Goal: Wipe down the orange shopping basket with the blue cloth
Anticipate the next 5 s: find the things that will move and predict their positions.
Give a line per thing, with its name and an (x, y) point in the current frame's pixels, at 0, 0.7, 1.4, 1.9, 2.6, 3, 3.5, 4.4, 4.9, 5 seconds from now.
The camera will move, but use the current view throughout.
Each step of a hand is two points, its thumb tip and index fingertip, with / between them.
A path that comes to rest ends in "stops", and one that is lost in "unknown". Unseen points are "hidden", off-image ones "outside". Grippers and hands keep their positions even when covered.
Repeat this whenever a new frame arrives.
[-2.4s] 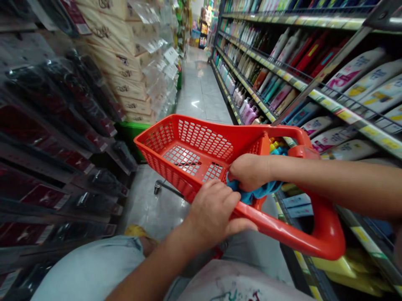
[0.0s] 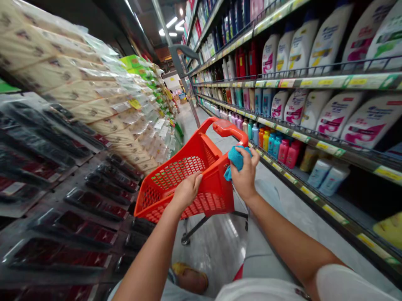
orange shopping basket cart: (192, 177) (193, 169) (194, 162) (190, 163) (186, 163) (186, 162) (185, 163) (183, 164) stops
blue cloth: (236, 160) (227, 149) (217, 165) (213, 162) (206, 158) (203, 156) (205, 146) (206, 176) (202, 191) (202, 190)
right hand: (236, 164)/(237, 152) (228, 148)/(232, 143) (224, 154)/(224, 156) unknown

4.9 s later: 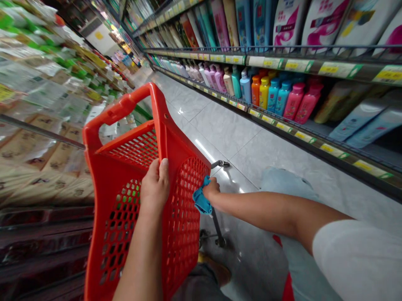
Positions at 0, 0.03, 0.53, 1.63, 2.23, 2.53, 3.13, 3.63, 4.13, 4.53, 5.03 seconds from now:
orange shopping basket cart: (146, 199) (146, 200) (146, 200) (142, 198) (140, 199) (139, 200) (138, 202) (138, 198) (137, 199) (142, 194) (144, 194)
blue cloth: (202, 199) (202, 199) (200, 188) (185, 222) (191, 216) (190, 260) (178, 214) (196, 223) (185, 185) (184, 174) (185, 184)
left hand: (165, 161)/(168, 168) (166, 161)/(168, 168) (163, 161)/(169, 166) (161, 230)/(160, 209) (158, 232)/(159, 211) (158, 231)/(160, 208) (153, 235)/(163, 207) (153, 234)/(159, 208) (167, 232)/(160, 206) (174, 239)/(159, 213) (163, 156)/(168, 162)
right hand: (206, 181)/(206, 176) (206, 180)/(206, 175) (199, 177)/(198, 168) (187, 211)/(178, 204) (195, 215)/(187, 210) (190, 242)/(180, 237) (185, 232)/(173, 234) (200, 236)/(191, 232) (188, 184)/(182, 177) (185, 175)/(176, 169) (181, 168)/(175, 160)

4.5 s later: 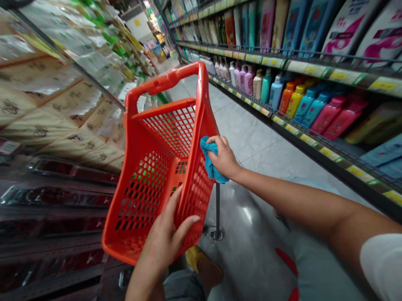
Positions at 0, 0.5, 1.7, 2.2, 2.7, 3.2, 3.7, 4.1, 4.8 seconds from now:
orange shopping basket cart: (170, 167) (173, 167) (192, 163) (198, 142) (192, 140) (192, 141) (202, 143) (211, 135) (207, 155)
blue cloth: (210, 159) (208, 169) (239, 141) (252, 120) (233, 125) (234, 162) (262, 112) (293, 98) outside
left hand: (194, 217)/(181, 190) (198, 135)/(198, 143) (221, 157)/(219, 157) (206, 140)/(204, 140) (210, 115)/(205, 124) (213, 116)/(207, 126) (215, 124)/(214, 138) (215, 129)/(215, 145) (202, 162)/(204, 183)
right hand: (210, 160)/(205, 152) (206, 153)/(203, 144) (237, 135)/(237, 125) (248, 120)/(249, 109) (232, 131)/(234, 121) (240, 147)/(241, 142) (259, 109)/(261, 97) (288, 104)/(286, 88) outside/(370, 131)

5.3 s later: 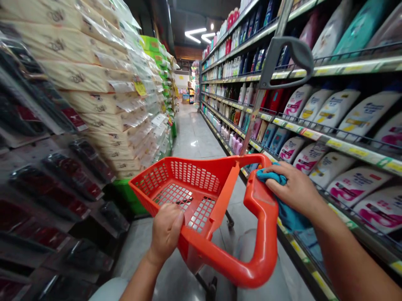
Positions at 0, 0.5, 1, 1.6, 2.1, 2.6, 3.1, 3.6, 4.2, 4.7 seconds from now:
orange shopping basket cart: (200, 205) (185, 214) (162, 228) (166, 230) (178, 223) (183, 208) (182, 205) (187, 200) (180, 197) (176, 198)
blue cloth: (278, 188) (249, 194) (219, 201) (230, 200) (200, 207) (263, 212) (259, 227) (261, 240) (218, 238) (201, 215)
right hand: (268, 183)/(261, 180) (237, 192)/(229, 192) (218, 207)/(210, 206) (235, 204)/(229, 211) (213, 218)/(202, 224) (250, 206)/(239, 203) (244, 201)/(237, 200) (254, 204)/(252, 200) (223, 210)/(221, 208) (199, 209)/(192, 203)

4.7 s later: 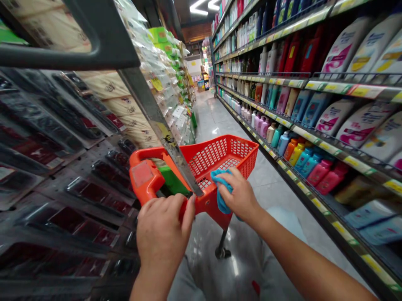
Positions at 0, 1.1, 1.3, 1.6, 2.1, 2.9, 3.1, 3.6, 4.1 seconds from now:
orange shopping basket cart: (198, 174) (202, 171) (203, 169) (202, 168) (202, 166) (203, 166) (204, 168) (215, 167) (205, 170)
blue cloth: (222, 189) (224, 185) (211, 192) (208, 196) (214, 197) (213, 209) (224, 207) (222, 208) hidden
left hand: (195, 200)/(185, 212) (183, 204)/(164, 206) (184, 201)/(165, 203) (186, 195)/(168, 200) (187, 188)/(167, 196) (188, 186)/(166, 195) (181, 190)/(162, 195) (210, 188)/(211, 186) (219, 170)/(210, 174)
right hand: (220, 184)/(214, 179) (229, 179)/(229, 172) (214, 189)/(211, 181) (213, 194)/(210, 186) (213, 206)/(210, 197) (215, 202)/(216, 193) (227, 195)/(228, 187) (226, 199)/(226, 190) unknown

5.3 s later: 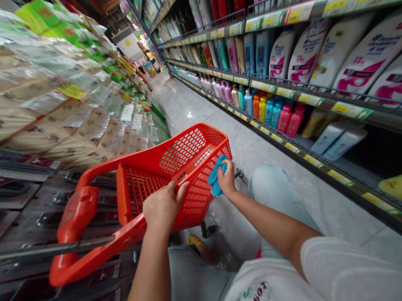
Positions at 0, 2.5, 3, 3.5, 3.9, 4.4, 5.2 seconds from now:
orange shopping basket cart: (166, 184) (176, 187) (174, 200) (172, 210) (170, 213) (173, 210) (173, 201)
blue cloth: (217, 176) (249, 210) (251, 190) (250, 222) (250, 239) (220, 220) (187, 201)
left hand: (184, 183)/(174, 192) (220, 233)/(216, 247) (218, 262)/(213, 277) (187, 259)/(194, 265) (180, 273)/(192, 275) (192, 279)/(204, 280) (195, 268)/(203, 276)
right hand: (221, 169)/(222, 164) (242, 189)/(244, 190) (233, 209)/(231, 216) (224, 220)/(229, 220) (226, 241)/(225, 238) unknown

